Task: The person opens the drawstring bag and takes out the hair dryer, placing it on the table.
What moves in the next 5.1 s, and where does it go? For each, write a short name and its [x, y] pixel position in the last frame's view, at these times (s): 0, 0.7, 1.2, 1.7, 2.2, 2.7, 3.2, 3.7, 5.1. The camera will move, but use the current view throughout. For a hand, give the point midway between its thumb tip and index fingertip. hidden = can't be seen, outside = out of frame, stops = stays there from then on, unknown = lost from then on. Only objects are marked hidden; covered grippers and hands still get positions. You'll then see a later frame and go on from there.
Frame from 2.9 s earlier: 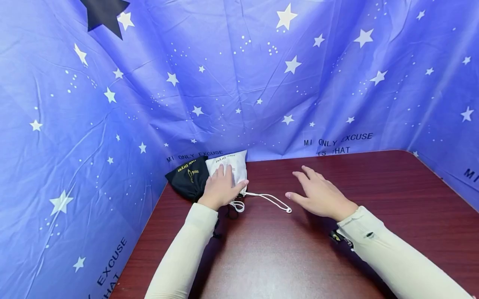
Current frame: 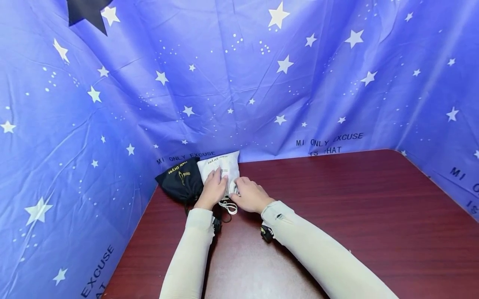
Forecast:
white drawstring hair dryer bag: [221, 173] [221, 174] [221, 174] [222, 175] [224, 176] [225, 177] [226, 179] [229, 179] [238, 186]
left hand: [229, 171] [234, 177] [236, 178] [237, 180] [239, 182] [241, 183] [243, 185] [246, 187] [255, 194]
right hand: [238, 188] [236, 193] [237, 195] [239, 197] [241, 198] [244, 201] [247, 203] [249, 205] [260, 215]

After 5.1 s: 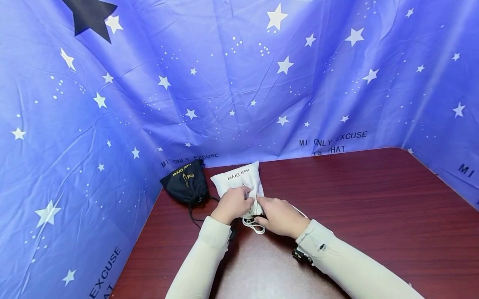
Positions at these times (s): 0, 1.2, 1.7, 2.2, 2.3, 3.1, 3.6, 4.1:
white drawstring hair dryer bag: [240, 187] [247, 190] [248, 192] [252, 193] [252, 193] [258, 196] stops
left hand: [258, 195] [266, 199] [268, 200] [271, 202] [272, 203] [277, 206] [276, 206] [267, 218]
right hand: [263, 215] [271, 220] [273, 222] [278, 225] [279, 225] [284, 229] [286, 228] [290, 229]

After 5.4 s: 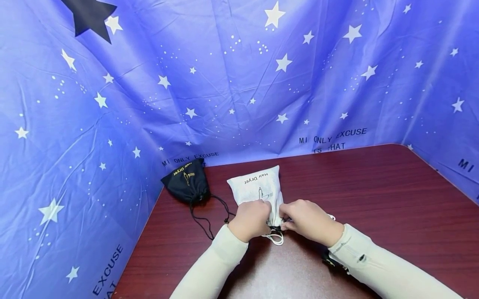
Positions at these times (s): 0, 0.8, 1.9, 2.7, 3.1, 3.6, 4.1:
left hand: [272, 225] [271, 223] [274, 217] [274, 213] [273, 210] [273, 211] [270, 212]
right hand: [289, 225] [290, 222] [286, 218] [286, 214] [287, 210] [288, 208] [291, 209]

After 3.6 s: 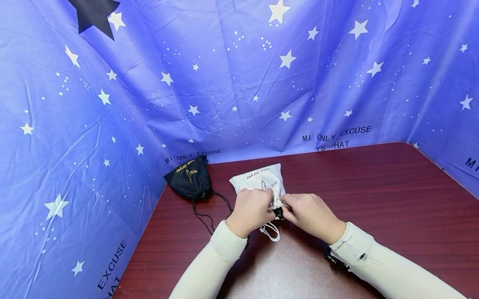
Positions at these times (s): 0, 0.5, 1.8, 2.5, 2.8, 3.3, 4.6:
right hand: [291, 206] [294, 207] [297, 203] [300, 205] [301, 204] [302, 203] [303, 200]

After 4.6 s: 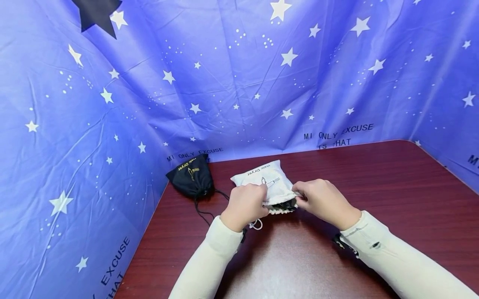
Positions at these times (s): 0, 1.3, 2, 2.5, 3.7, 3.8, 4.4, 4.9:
right hand: [305, 198] [306, 195] [307, 194] [309, 193] [311, 201] [311, 201] [312, 200] [314, 199]

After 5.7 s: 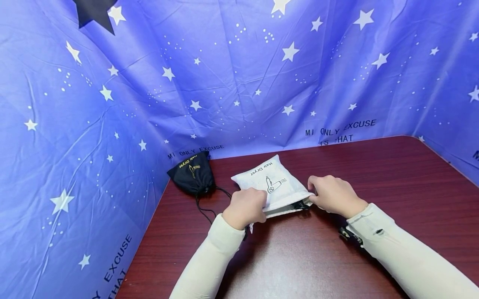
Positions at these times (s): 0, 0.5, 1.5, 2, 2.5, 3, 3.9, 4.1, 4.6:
left hand: [266, 213] [267, 216] [270, 220] [271, 221] [271, 221] [273, 221] [268, 197] [261, 184] [254, 178]
right hand: [319, 195] [322, 195] [326, 195] [326, 195] [326, 196] [324, 198] [309, 201] stops

